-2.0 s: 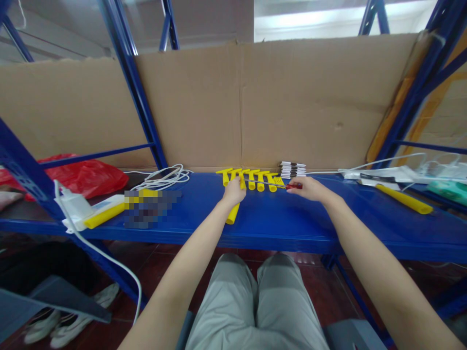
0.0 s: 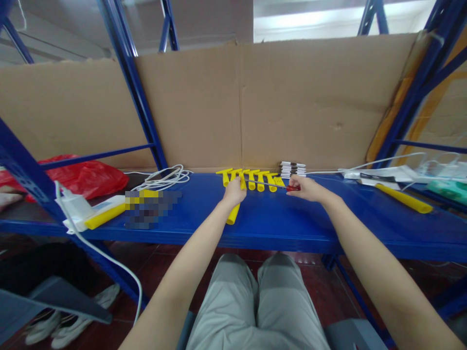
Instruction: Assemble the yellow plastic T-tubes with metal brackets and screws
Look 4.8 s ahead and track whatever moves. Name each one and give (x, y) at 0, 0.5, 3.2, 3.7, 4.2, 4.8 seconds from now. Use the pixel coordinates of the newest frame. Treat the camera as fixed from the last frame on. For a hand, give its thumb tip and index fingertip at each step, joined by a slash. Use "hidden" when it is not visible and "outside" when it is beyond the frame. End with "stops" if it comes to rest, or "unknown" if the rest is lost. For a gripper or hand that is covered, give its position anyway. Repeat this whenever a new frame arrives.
red-handled screwdriver: (288, 189) (288, 186) hidden hidden (309, 193) (313, 193)
yellow plastic T-tube: (234, 210) (234, 209) (244, 208) (249, 207) stops
left hand: (244, 189)/(244, 184) (243, 189)/(243, 182) (251, 196)/(250, 183) (251, 194)/(250, 185) (239, 185)/(243, 178) (240, 186)/(244, 180)

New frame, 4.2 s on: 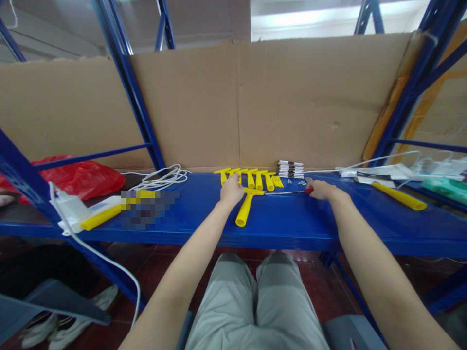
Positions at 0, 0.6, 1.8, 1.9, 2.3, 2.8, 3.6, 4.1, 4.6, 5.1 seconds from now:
black and white card sleeve: hidden hidden hidden hidden hidden (294, 164) (296, 154) (305, 150) (309, 156) (312, 152)
left hand: (237, 185)/(241, 177) (238, 185)/(242, 179) (239, 184)/(242, 179) (239, 185)/(242, 179) (241, 187)/(244, 181) (242, 187)/(246, 181) (243, 186)/(247, 181) (248, 178)/(249, 180) (258, 194)/(243, 199) (251, 201)/(241, 205)
right hand: (312, 194)/(305, 193) (314, 194)/(312, 191) (304, 184)/(304, 178) (303, 180)/(303, 174) (296, 165)/(305, 162) (291, 163)/(303, 161) (302, 154)/(311, 151) (312, 154)/(311, 153) (320, 159)/(323, 160) (317, 159)/(321, 160)

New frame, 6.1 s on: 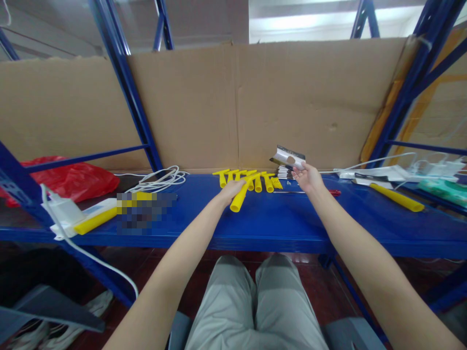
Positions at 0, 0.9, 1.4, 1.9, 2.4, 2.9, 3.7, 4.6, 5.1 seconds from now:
yellow plastic T-tube: (242, 193) (238, 181) (229, 179) (238, 180) (243, 184) (250, 190) (262, 196) (263, 200) (262, 201)
black and white card sleeve: (288, 158) (264, 175) (266, 178) (250, 185) (246, 183) (247, 181) (251, 179) stops
left hand: (245, 183)/(247, 186) (231, 173)/(232, 174) (221, 172)/(223, 172) (235, 173)/(234, 174) (234, 172)/(235, 172) (239, 176)/(241, 173) (244, 180)/(245, 177) (238, 170)/(245, 171) (248, 181)/(242, 172)
right hand: (300, 163)/(301, 161) (277, 173)/(276, 171) (277, 174)/(275, 172) (263, 184)/(260, 180) (260, 185)/(257, 181) (259, 185)/(257, 183) (262, 181)/(262, 181) (265, 179)/(270, 181) (262, 177)/(268, 180)

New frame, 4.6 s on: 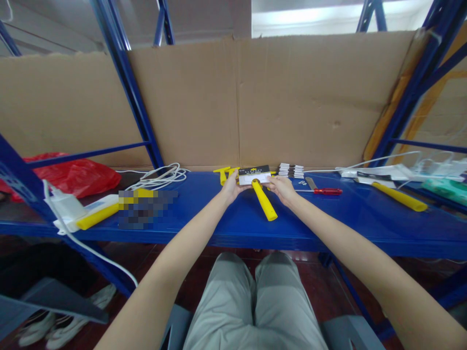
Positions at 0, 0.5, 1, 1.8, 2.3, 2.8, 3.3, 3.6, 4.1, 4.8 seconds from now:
yellow plastic T-tube: (263, 198) (262, 198) (249, 200) (251, 200) (267, 201) (268, 201) (269, 201) (269, 197) (276, 190) (373, 183)
black and white card sleeve: (254, 175) (254, 175) (252, 176) (254, 176) (260, 178) (260, 178) (261, 177) (260, 173) (265, 164) (360, 165)
left hand: (238, 168)/(245, 169) (248, 178)/(242, 170) (244, 178)/(236, 169) (243, 179)/(245, 170) (252, 187)/(253, 173) (250, 188)/(251, 173) (253, 186)/(253, 172) (252, 184)/(252, 168) (254, 182)/(251, 163) (258, 185)/(257, 169)
right hand: (265, 177)/(270, 179) (263, 174)/(268, 178) (257, 182)/(265, 179) (247, 195)/(248, 181) (260, 191)/(258, 180) (260, 192)/(252, 186) (260, 192)/(253, 183) (261, 191)/(257, 172) (267, 183)/(266, 166) (360, 175)/(364, 167)

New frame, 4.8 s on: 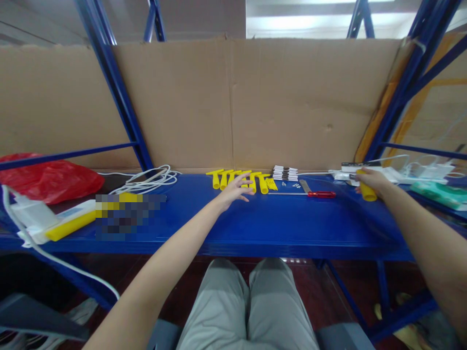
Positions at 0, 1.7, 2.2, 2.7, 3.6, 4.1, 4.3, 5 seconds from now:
yellow plastic T-tube: (366, 187) hidden hidden (379, 197) stops
black and white card sleeve: (353, 168) hidden hidden (355, 180) stops
yellow plastic T-tube: (215, 180) (215, 180) (215, 180) (215, 180) (213, 179) (210, 181) (209, 177) (256, 179)
left hand: (252, 189)/(251, 172) (254, 192)/(256, 178) (244, 189)/(250, 183) (230, 185)/(234, 183) (217, 187)/(213, 182) (215, 187)/(206, 182) (214, 183)/(209, 182) (252, 191)/(251, 178)

